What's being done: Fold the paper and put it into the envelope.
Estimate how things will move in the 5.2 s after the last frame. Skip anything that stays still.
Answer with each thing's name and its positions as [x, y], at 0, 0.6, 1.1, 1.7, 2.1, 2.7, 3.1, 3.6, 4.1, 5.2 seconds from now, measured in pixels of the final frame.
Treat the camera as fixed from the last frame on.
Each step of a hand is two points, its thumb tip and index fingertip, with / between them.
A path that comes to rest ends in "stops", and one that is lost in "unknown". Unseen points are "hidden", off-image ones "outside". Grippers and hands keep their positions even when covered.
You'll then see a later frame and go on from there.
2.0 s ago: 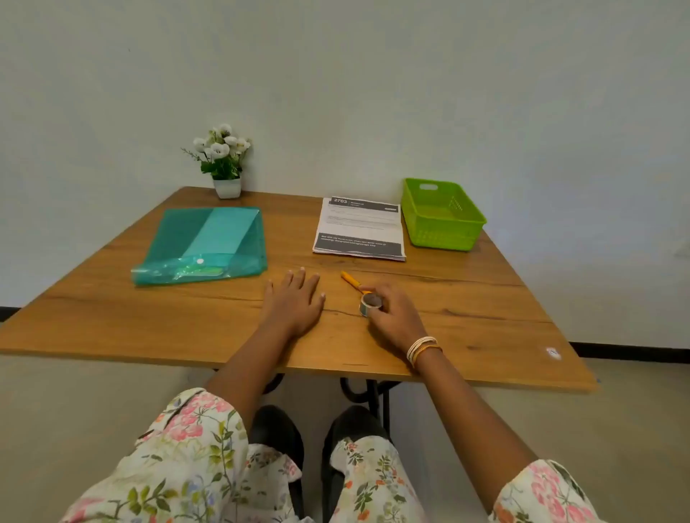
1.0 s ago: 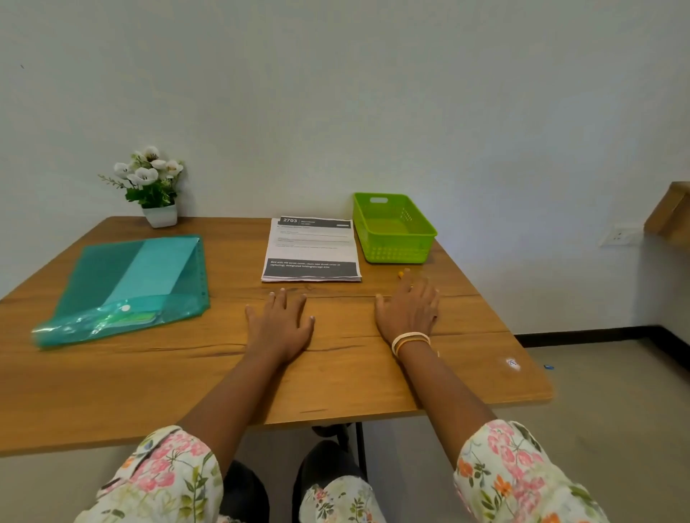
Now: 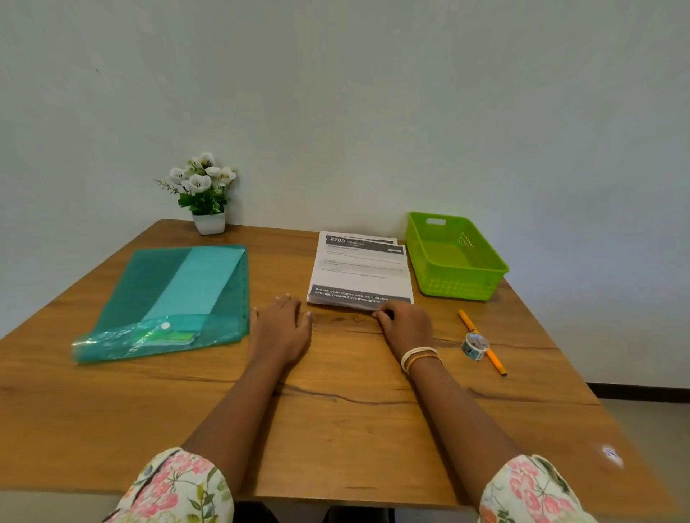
printed paper sheet: [361, 273] [348, 335] [362, 352] [372, 360] [368, 363] [395, 367] [396, 367] [399, 366] [401, 365] [393, 369]
left hand: [308, 309]/[300, 298] [278, 322]/[280, 308] [280, 340]/[286, 329] [284, 338]/[282, 321] [279, 337]/[280, 329] [333, 350]/[334, 334] [341, 366]/[332, 340] [340, 340]/[340, 327] [324, 342]/[327, 332] [373, 373]/[366, 343]
right hand: [378, 308]/[379, 311] [431, 367]/[416, 365] [419, 345]/[408, 344] [353, 369]/[365, 339] [343, 379]/[345, 353] [363, 362]/[360, 346] [389, 361]/[385, 344] [384, 374]/[382, 350] [381, 374]/[380, 351] [408, 375]/[405, 358]

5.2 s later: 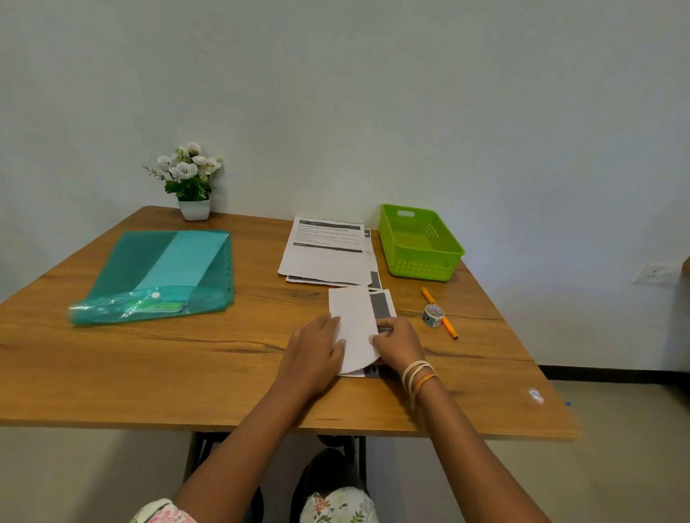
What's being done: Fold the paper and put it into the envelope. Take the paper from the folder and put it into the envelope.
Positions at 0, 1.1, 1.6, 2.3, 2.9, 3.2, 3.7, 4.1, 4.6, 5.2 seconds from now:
printed paper sheet: [360, 329] [341, 315] [351, 328] [354, 327] [364, 325] [366, 315] [345, 311] stops
teal plastic folder: [163, 275] [163, 275] [163, 275] [163, 275] [163, 275] [163, 275] [165, 273] [219, 274] [222, 274] [224, 279]
left hand: [343, 333]/[338, 310] [326, 317]/[317, 288] [344, 337]/[347, 317] [336, 332]/[335, 308] [336, 326]/[337, 302] [311, 325]/[309, 296] [236, 315]/[226, 300] [271, 316]/[276, 297] [180, 300]/[186, 296] [210, 319]/[195, 293]
right hand: [374, 337]/[372, 324] [363, 334]/[364, 316] [378, 337]/[396, 301] [370, 332]/[375, 310] [360, 329]/[358, 307] [358, 319]/[361, 296] [281, 314]/[276, 301] [299, 300]/[293, 288] [233, 304]/[237, 278] [263, 340]/[255, 330]

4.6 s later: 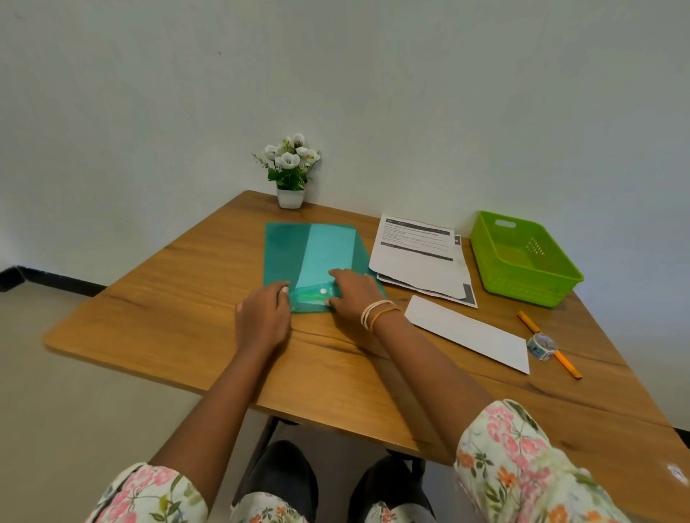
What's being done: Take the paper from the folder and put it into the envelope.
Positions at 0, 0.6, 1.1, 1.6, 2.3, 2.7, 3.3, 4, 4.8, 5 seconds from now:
teal plastic folder: [319, 266] [323, 273] [323, 272] [314, 273] [318, 272] [314, 267] [320, 266] [291, 259] [257, 255] [257, 255]
white envelope: hidden [332, 263] [332, 263] [324, 262] [324, 268] [352, 280] [424, 218] [364, 284] [354, 284] [357, 284]
left hand: [281, 288]/[285, 283] [305, 309]/[293, 282] [293, 289]/[290, 287] [286, 285]/[284, 288] [290, 289]/[287, 287] [283, 282]/[293, 296] [285, 290]/[272, 277] [306, 297]/[277, 281] [320, 305]/[312, 286] [354, 309]/[351, 292]
right hand: [326, 298]/[330, 272] [355, 340]/[347, 329] [334, 303]/[336, 303] [335, 293]/[331, 299] [331, 303]/[340, 303] [384, 269]/[388, 266] [489, 222]/[491, 222] [381, 325]/[379, 317] [393, 324]/[383, 309] [447, 308]/[452, 291]

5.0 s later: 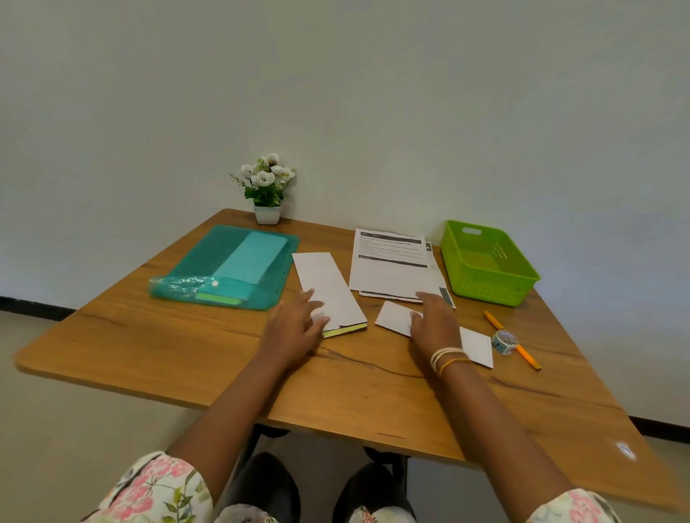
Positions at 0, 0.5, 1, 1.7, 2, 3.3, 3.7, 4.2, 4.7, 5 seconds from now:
printed paper sheet: [433, 333] [411, 348] [419, 336] [391, 350] [383, 345] [374, 338] [375, 341] [374, 344] [373, 331] [370, 335]
left hand: [326, 315]/[324, 300] [345, 328]/[339, 310] [340, 321]/[339, 314] [337, 313]/[336, 308] [334, 311]/[334, 307] [329, 309]/[331, 307] [331, 315]/[334, 308] [326, 323]/[325, 309] [320, 314]/[321, 308] [312, 312]/[320, 307]
right hand: [415, 311]/[419, 294] [387, 334]/[411, 329] [408, 306]/[409, 310] [371, 344]/[375, 349] [368, 337]/[375, 336] [367, 336]/[370, 345] [371, 340]/[375, 346] [369, 340]/[375, 337] [368, 338]/[369, 344] [364, 329]/[367, 336]

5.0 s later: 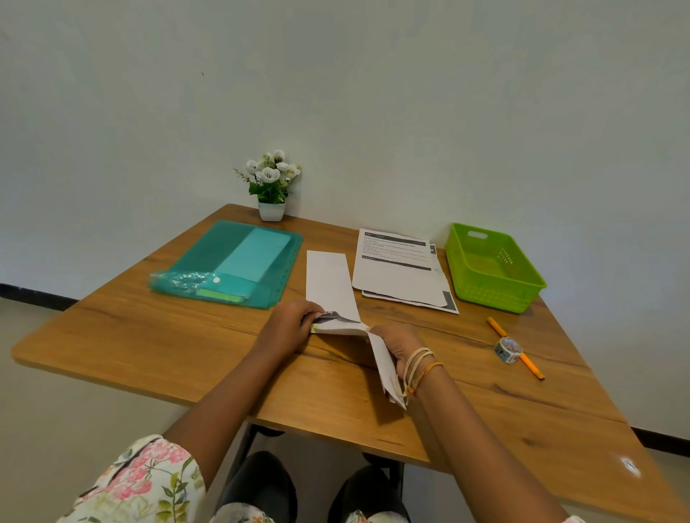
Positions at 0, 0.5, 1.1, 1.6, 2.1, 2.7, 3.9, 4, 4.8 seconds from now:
printed paper sheet: [373, 340] [377, 323] [366, 350] [346, 367] [340, 341] [334, 327] hidden hidden hidden
left hand: [314, 312]/[323, 307] [314, 311]/[319, 304] [318, 316]/[322, 311] [321, 317]/[322, 309] [323, 320]/[324, 311] [323, 324]/[328, 314] [332, 323]/[331, 319] [328, 324]/[331, 316] [325, 339]/[332, 318]
right hand: [365, 332]/[368, 338] [368, 325]/[365, 334] [367, 332]/[371, 339] [349, 355]/[352, 342] [339, 331]/[355, 321] [346, 321]/[351, 315] [356, 328]/[356, 328] [355, 327]/[355, 323] [356, 332]/[355, 324]

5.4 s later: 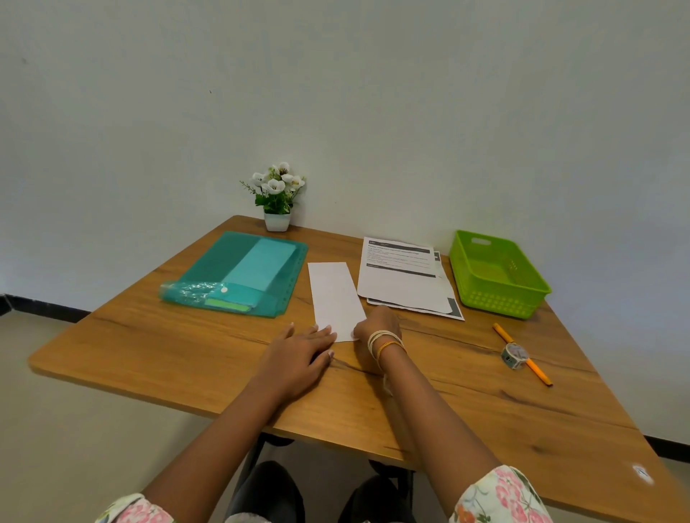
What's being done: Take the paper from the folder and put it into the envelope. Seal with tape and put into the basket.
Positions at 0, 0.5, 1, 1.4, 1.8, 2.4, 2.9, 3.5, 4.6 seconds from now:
small tape roll: [514, 356] [514, 356] [514, 356] [514, 356] [514, 356] [494, 343] [405, 341] [400, 333] [394, 332]
white envelope: [335, 300] [328, 290] [363, 292] [384, 314] [413, 344] stops
left hand: [334, 346]/[338, 326] [324, 322]/[326, 301] [309, 310]/[314, 312] [328, 315]/[329, 315] [348, 322]/[342, 330] [389, 340]/[384, 324] [397, 347]/[402, 324] [396, 340]/[391, 323] [393, 342]/[386, 323]
right hand: [355, 330]/[367, 325] [337, 308]/[341, 321] [386, 297]/[391, 305] [451, 321]/[451, 320] [483, 362]/[482, 356] [492, 344]/[491, 335] [401, 337]/[402, 336] [394, 334]/[413, 304] [412, 329]/[417, 317]

